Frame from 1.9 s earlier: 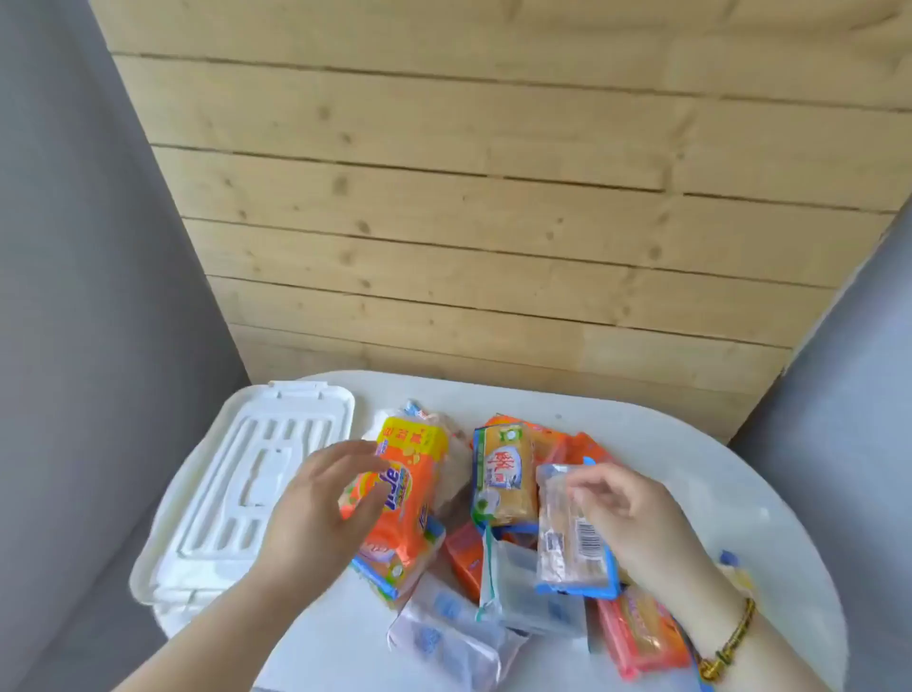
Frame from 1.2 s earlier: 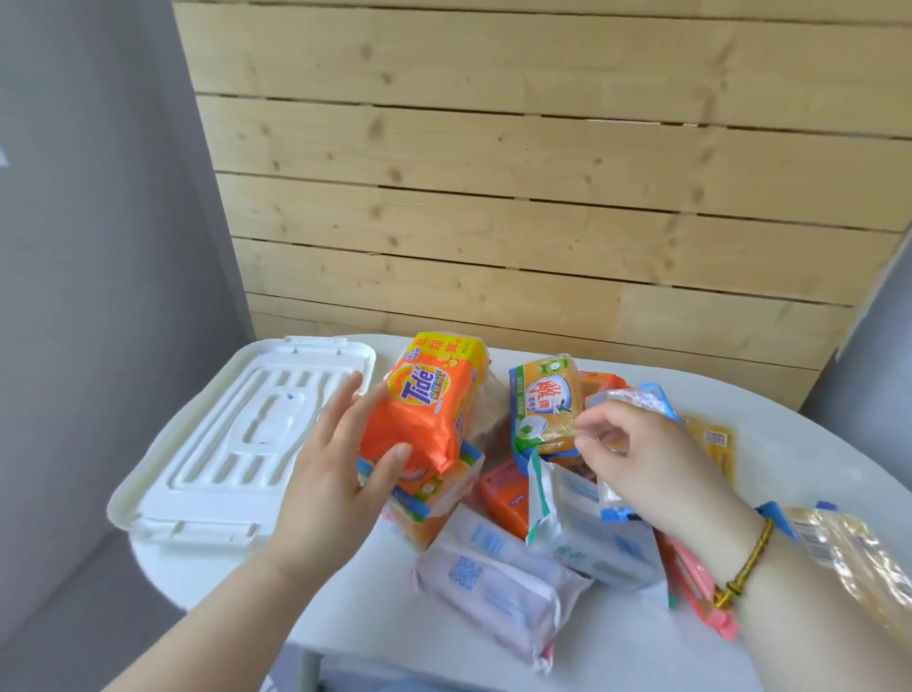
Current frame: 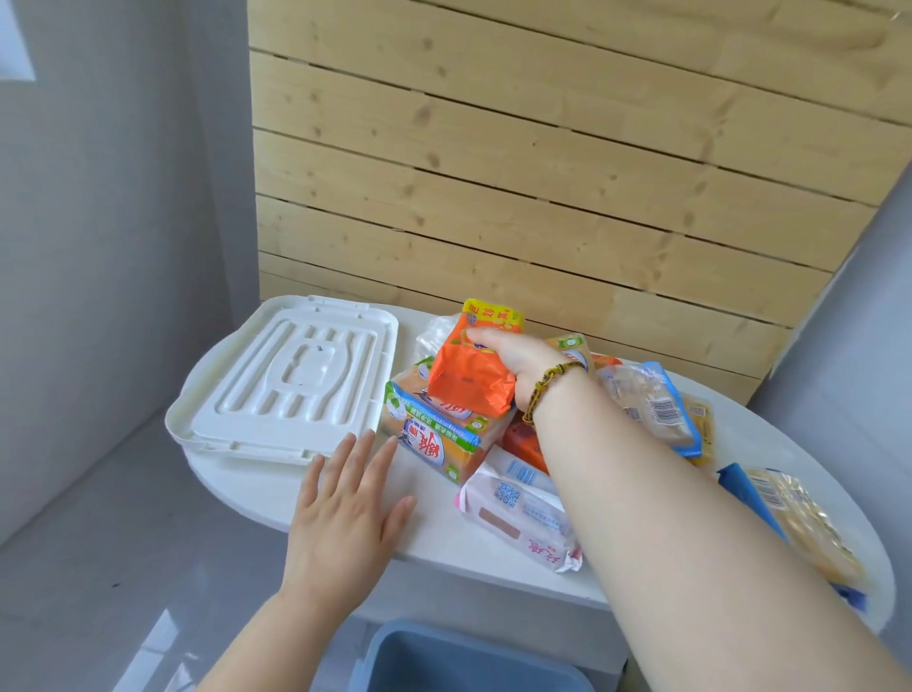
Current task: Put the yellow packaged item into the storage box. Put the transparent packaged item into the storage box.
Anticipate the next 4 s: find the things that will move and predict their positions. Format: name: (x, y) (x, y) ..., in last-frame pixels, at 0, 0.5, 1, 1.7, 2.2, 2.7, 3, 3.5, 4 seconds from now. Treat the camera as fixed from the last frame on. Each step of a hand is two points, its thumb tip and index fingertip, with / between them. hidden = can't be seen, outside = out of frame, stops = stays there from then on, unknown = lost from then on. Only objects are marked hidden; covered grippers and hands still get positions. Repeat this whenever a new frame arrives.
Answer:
orange and yellow Tide soap pack: (476, 357) (509, 357) outside outside outside stops
transparent soap pack with blue edge: (650, 405) (650, 405) (650, 405) (650, 405) (650, 405) (650, 405) (650, 405) (650, 414) (637, 419)
left hand: (407, 466)/(376, 490) (408, 506)/(393, 474) (370, 678)/(378, 657) outside/(342, 670) outside/(353, 659) outside/(370, 651) outside/(391, 649) (522, 667)/(459, 540) (463, 680)/(428, 601)
right hand: (455, 336)/(463, 349) (494, 348)/(507, 333) outside/(493, 643) outside/(445, 674) outside outside/(436, 690) (460, 688)/(453, 650) (676, 402)/(687, 410) (634, 414)/(648, 400)

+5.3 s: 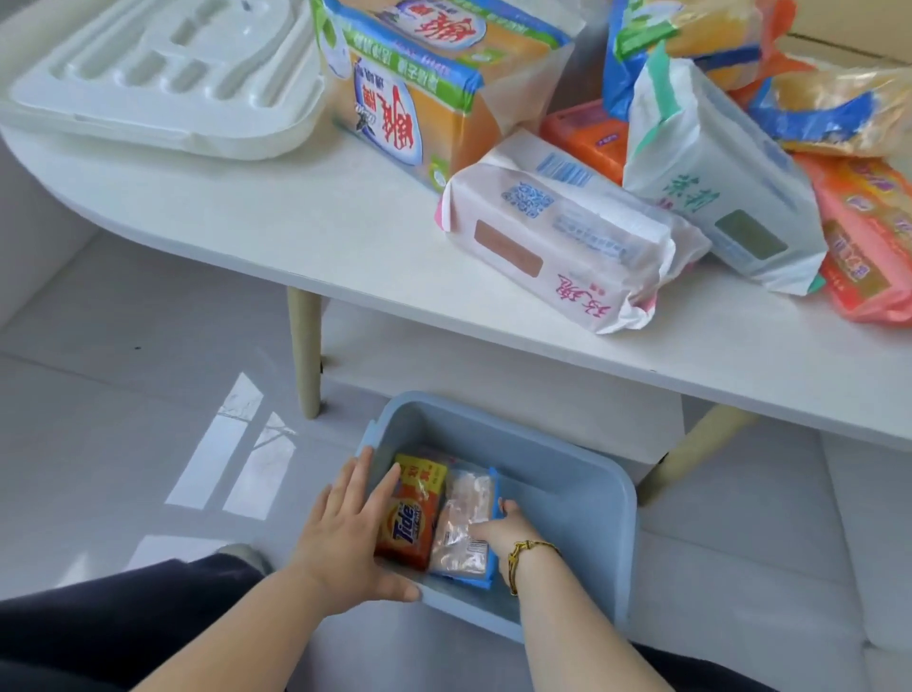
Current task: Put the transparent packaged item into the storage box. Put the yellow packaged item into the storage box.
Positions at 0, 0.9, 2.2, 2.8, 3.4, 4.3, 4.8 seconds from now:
yellow soap pack with blue edge: hidden hidden outside outside (553, 546) (504, 541) (517, 548)
left hand: (427, 583)/(395, 449) (428, 580)/(388, 447) (554, 536)/(581, 379) (477, 491)/(460, 381) (440, 572)/(400, 459) (439, 583)/(401, 471) (445, 572)/(409, 452)
right hand: (467, 534)/(486, 506) (464, 552)/(460, 538) outside outside (537, 532)/(559, 503) (508, 552)/(511, 548) (528, 537)/(532, 547)

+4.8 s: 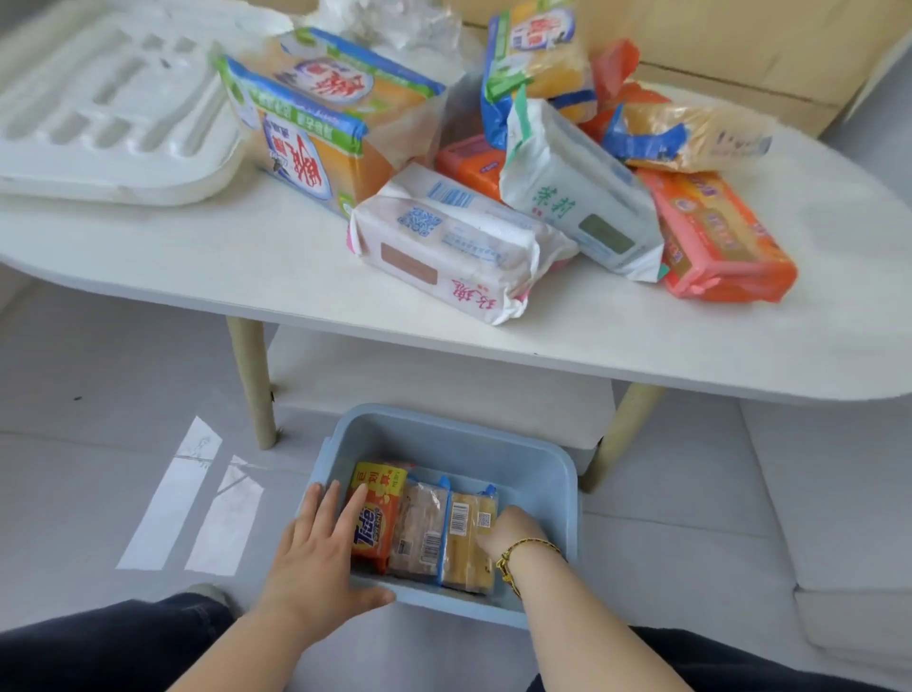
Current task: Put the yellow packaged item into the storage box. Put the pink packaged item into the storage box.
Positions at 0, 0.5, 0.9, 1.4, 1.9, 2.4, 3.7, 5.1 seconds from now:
pink and orange soap pack: (715, 235) (715, 235) (687, 228) (715, 294) (622, 477) (458, 516) (422, 526) (424, 521)
left hand: (404, 572)/(360, 464) (402, 417)/(394, 339) (388, 389)/(331, 250) (383, 389)/(327, 261) (353, 479)/(324, 401) (348, 528)/(314, 460) (367, 538)/(337, 458) (389, 255)/(332, 285)
right hand: (483, 532)/(485, 539) (643, 313)/(649, 330) (653, 253)/(726, 218) (695, 321)/(780, 249) (623, 550)/(668, 421) (436, 535)/(483, 474) (459, 521)/(442, 501) (567, 89)/(617, 16)

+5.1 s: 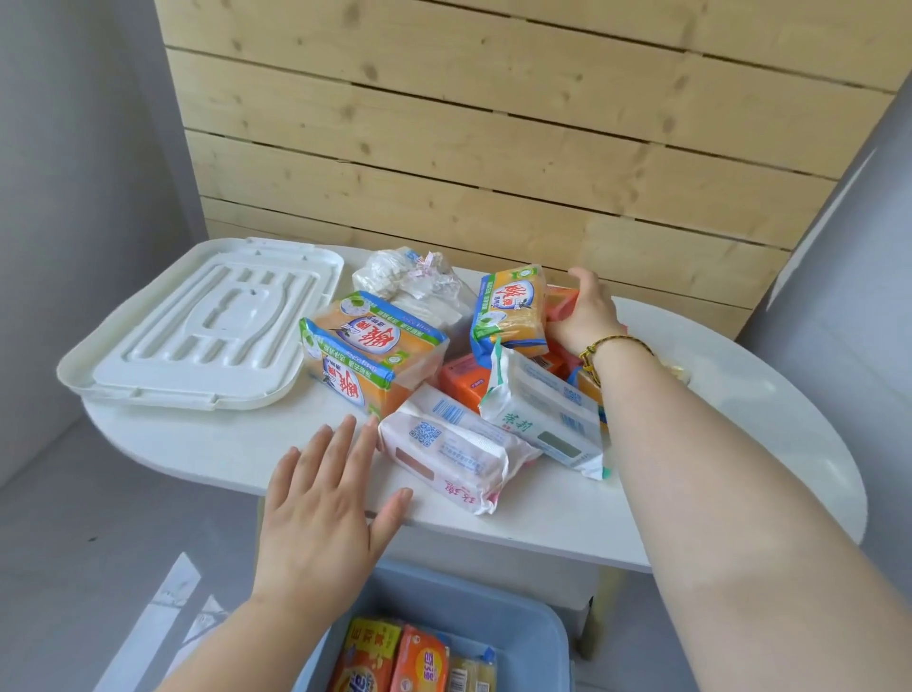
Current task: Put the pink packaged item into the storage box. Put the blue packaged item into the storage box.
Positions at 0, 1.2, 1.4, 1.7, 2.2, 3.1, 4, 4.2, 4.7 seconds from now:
pink and orange soap pack with barcode: (560, 304) outside outside outside outside outside stops
left hand: (403, 460)/(355, 465) (377, 659)/(354, 577) outside/(358, 627) outside/(346, 621) outside/(346, 621) outside/(362, 620) (383, 499)/(360, 455) (372, 472)/(348, 480) (370, 475)/(348, 490)
right hand: (535, 314)/(567, 268) (501, 672)/(503, 632) (463, 668)/(466, 629) (465, 638)/(473, 648) (451, 657)/(473, 642) (504, 669)/(488, 652) (514, 321)/(558, 291) (475, 307)/(537, 279) (509, 298)/(558, 286)

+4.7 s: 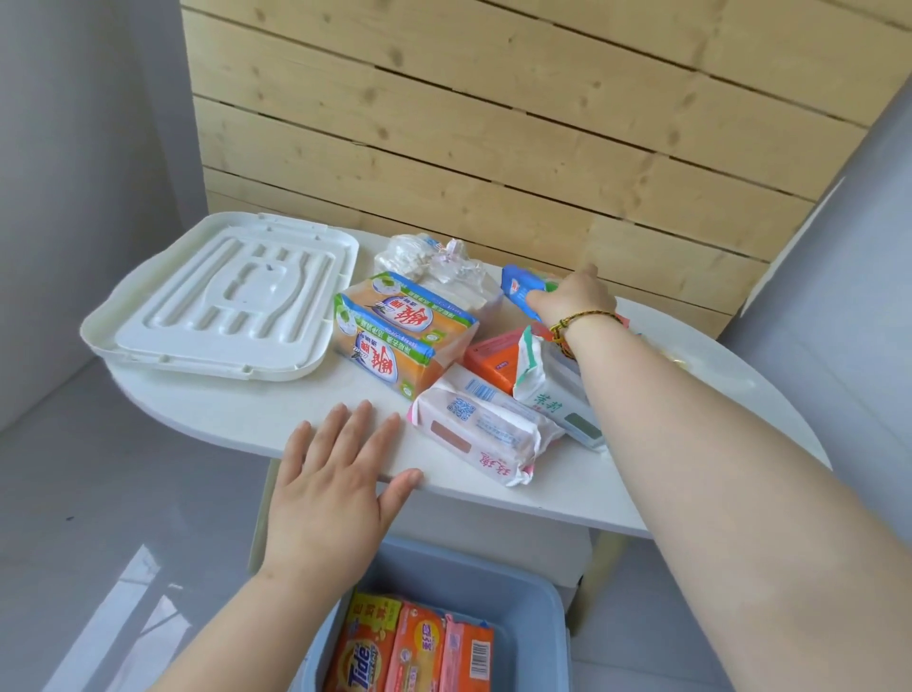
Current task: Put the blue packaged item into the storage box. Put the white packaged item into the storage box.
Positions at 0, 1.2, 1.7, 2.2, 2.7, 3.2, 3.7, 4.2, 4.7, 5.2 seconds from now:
blue, green and yellow soap pack: (529, 291) (511, 649) (504, 656) outside outside outside (513, 688) stops
white soap pack with green print: (556, 392) (556, 392) (556, 392) (556, 392) (556, 392) (556, 392) (556, 392) (545, 380) (557, 389) (612, 478)
left hand: (415, 445)/(377, 464) outside/(400, 633) outside/(399, 640) outside/(398, 637) outside/(399, 641) outside/(395, 639) (474, 591)/(460, 547) (440, 490)/(393, 431) (440, 499)/(401, 420) (393, 585)/(394, 521)
right hand: (530, 289)/(574, 280) (518, 662)/(529, 649) (505, 690)/(509, 684) (493, 644)/(494, 600) (507, 652)/(503, 660) (515, 646)/(503, 638) (587, 576)/(563, 565) (549, 434)/(550, 338) (570, 424)/(562, 366) (610, 530)/(605, 450)

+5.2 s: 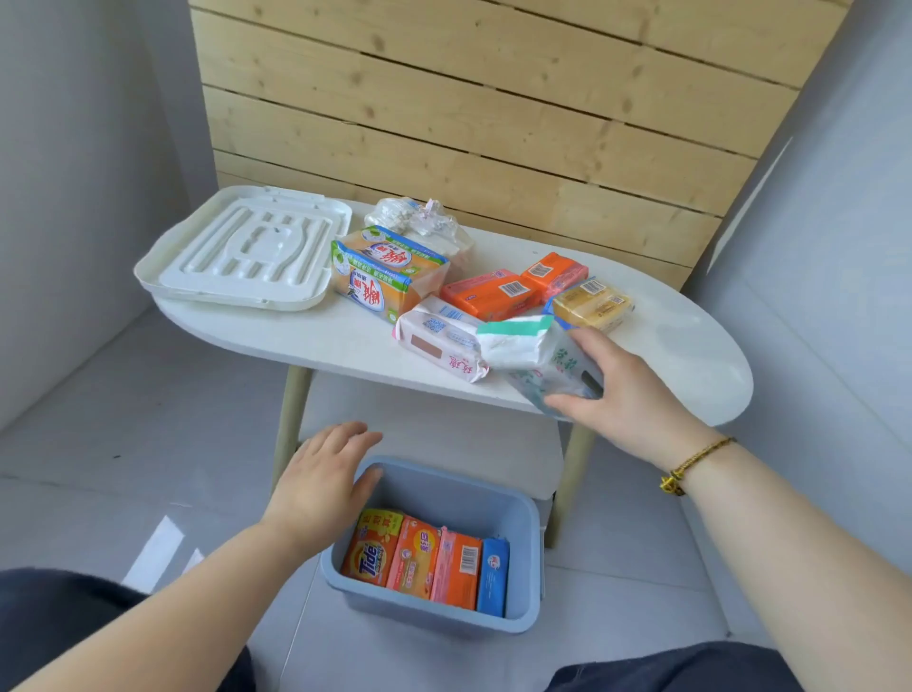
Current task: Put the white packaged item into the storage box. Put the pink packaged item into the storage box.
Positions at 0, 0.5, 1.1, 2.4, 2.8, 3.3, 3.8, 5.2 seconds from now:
white soap pack with green print: (542, 362) (467, 505) (456, 519) (472, 521) stops
pale pink soap pack with QR code: (442, 338) (442, 338) (442, 338) (442, 338) (442, 338) (442, 338) (437, 332) (405, 497)
left hand: (382, 455)/(383, 415) (377, 531)/(358, 480) (368, 548)/(349, 506) (381, 526)/(355, 497) (374, 540)/(353, 499) (366, 473)/(394, 443) (353, 391)/(349, 326) (376, 551)/(344, 490)
right hand: (537, 395)/(536, 340) (479, 517)/(475, 496) (465, 525)/(462, 502) (447, 553)/(432, 507) (447, 548)/(428, 500) (446, 365)/(436, 362) (430, 393)/(442, 316) (426, 499)/(418, 475)

